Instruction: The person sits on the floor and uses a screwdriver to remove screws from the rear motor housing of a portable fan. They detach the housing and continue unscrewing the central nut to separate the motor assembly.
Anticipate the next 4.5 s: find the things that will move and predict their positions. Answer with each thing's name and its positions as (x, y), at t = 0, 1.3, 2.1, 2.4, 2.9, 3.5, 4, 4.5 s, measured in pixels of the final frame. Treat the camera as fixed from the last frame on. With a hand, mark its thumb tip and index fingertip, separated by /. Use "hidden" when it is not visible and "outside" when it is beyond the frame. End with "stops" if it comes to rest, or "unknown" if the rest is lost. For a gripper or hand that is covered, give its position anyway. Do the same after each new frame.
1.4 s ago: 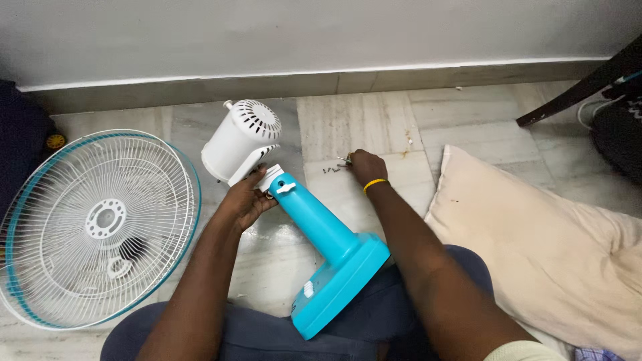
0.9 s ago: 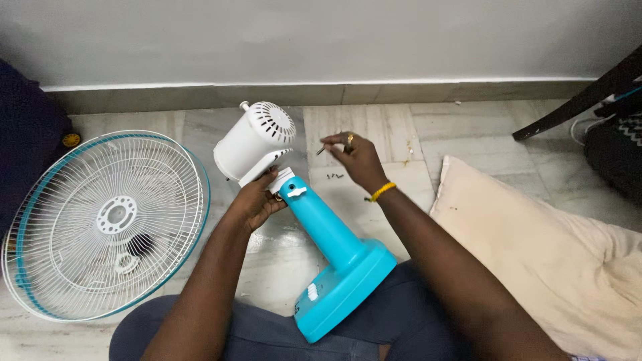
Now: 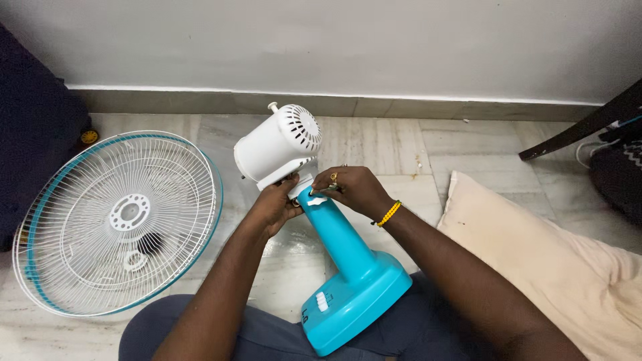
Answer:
small green screwdriver: (334, 188) (332, 175) (339, 181) (330, 192) (328, 195) (319, 196) stops
right hand: (319, 195)/(317, 188) (327, 192)/(321, 173) (337, 191)/(332, 175) (329, 201)/(321, 188) (327, 205)/(319, 189) (325, 202)/(314, 188) (320, 212)/(315, 197) (323, 206)/(314, 194)

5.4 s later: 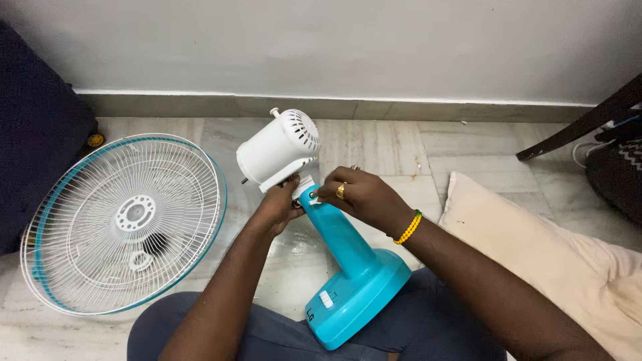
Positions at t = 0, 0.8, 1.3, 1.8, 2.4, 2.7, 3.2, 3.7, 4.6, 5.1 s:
right hand: (322, 202)/(322, 194) (320, 207)/(314, 196) (323, 208)/(315, 195) (323, 211)/(314, 199) (328, 198)/(323, 185) (331, 200)/(317, 187) (323, 202)/(307, 186) (313, 195)/(324, 186) (316, 195)/(315, 190) (316, 209)/(312, 198)

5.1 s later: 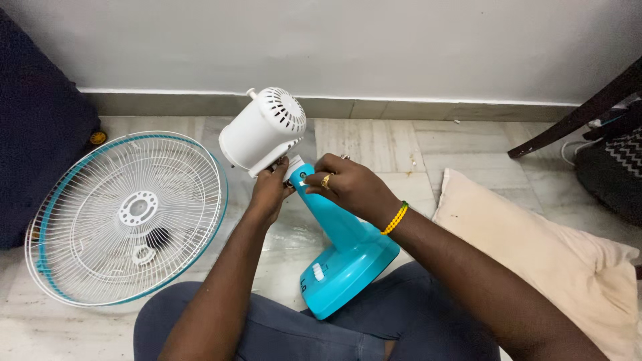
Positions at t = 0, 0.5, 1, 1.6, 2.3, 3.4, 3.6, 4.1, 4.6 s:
left hand: (284, 159)/(288, 159) (286, 160)/(292, 161) (285, 161)/(290, 161) (289, 162)/(293, 162) (291, 162)/(294, 163) (292, 165)/(294, 164) (294, 167)/(298, 168) stops
right hand: (309, 194)/(305, 183) (311, 185)/(310, 175) (314, 185)/(301, 178) (323, 183)/(311, 177) (326, 179)/(314, 170) (321, 183)/(330, 179) (327, 184)/(331, 181) (328, 184)/(336, 180) (328, 187)/(335, 184)

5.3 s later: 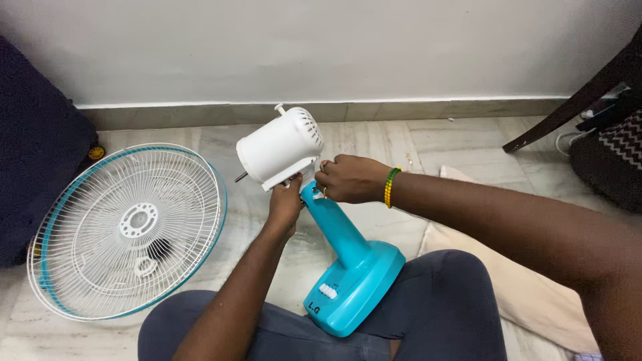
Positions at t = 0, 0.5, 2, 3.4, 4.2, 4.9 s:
turquoise table fan body with white motor housing: (328, 216) (327, 214) (308, 221) (322, 210) (330, 207) (335, 214)
left hand: (299, 175)/(302, 175) (299, 176)/(300, 174) (240, 179)/(291, 164) (290, 159)/(289, 157) (302, 171)/(301, 164) (301, 182)/(327, 163)
right hand: (332, 189)/(333, 182) (330, 190)/(337, 189) (314, 260)/(325, 225) (306, 203)/(311, 184) (326, 192)/(320, 190) (338, 191)/(318, 196)

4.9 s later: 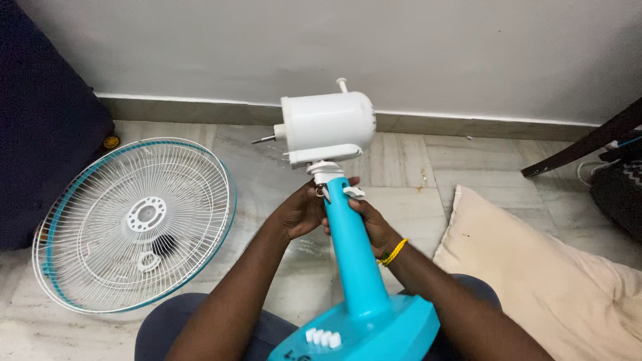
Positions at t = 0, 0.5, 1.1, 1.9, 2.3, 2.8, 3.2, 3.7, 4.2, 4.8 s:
turquoise table fan body with white motor housing: (345, 224) (350, 231) (341, 233) (328, 235) (327, 239) (327, 243) (340, 245) (396, 249) (412, 284) (430, 328)
small green screwdriver: hidden hidden (391, 181) (360, 129) (359, 130) (350, 185) (361, 167) (378, 139) (377, 157) (364, 191)
left hand: (314, 189)/(341, 172) (338, 199)/(344, 186) (348, 205)/(337, 187) (300, 173)/(278, 154) (299, 172)/(280, 157) (297, 170)/(296, 149) (304, 173)/(290, 165) (309, 189)/(339, 167) (324, 212)/(358, 202) (356, 256)/(387, 245)
right hand: (350, 201)/(329, 204) (355, 212)/(337, 222) (389, 168)/(378, 164) (338, 146)/(341, 122) (335, 151)/(339, 123) (356, 149)/(329, 158) (345, 149)/(326, 151) (362, 147)/(355, 162) (358, 182)/(360, 160) (371, 217)/(358, 208)

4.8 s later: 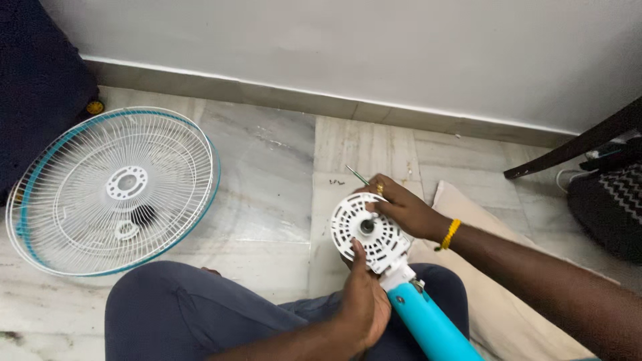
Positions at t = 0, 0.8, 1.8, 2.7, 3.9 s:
turquoise table fan body with white motor housing: (421, 316) (411, 329) (416, 326) (412, 326) (404, 306)
small green screwdriver: (362, 179) (365, 198) (365, 213) (388, 231) (352, 203)
left hand: (351, 243)/(382, 234) (356, 258)/(355, 271) (362, 259)/(355, 233) (333, 224)/(348, 234) (317, 231)/(327, 234)
right hand: (368, 206)/(355, 196) (366, 216)/(355, 211) (369, 241)/(354, 220) (384, 209)/(376, 232) (352, 216)/(347, 218)

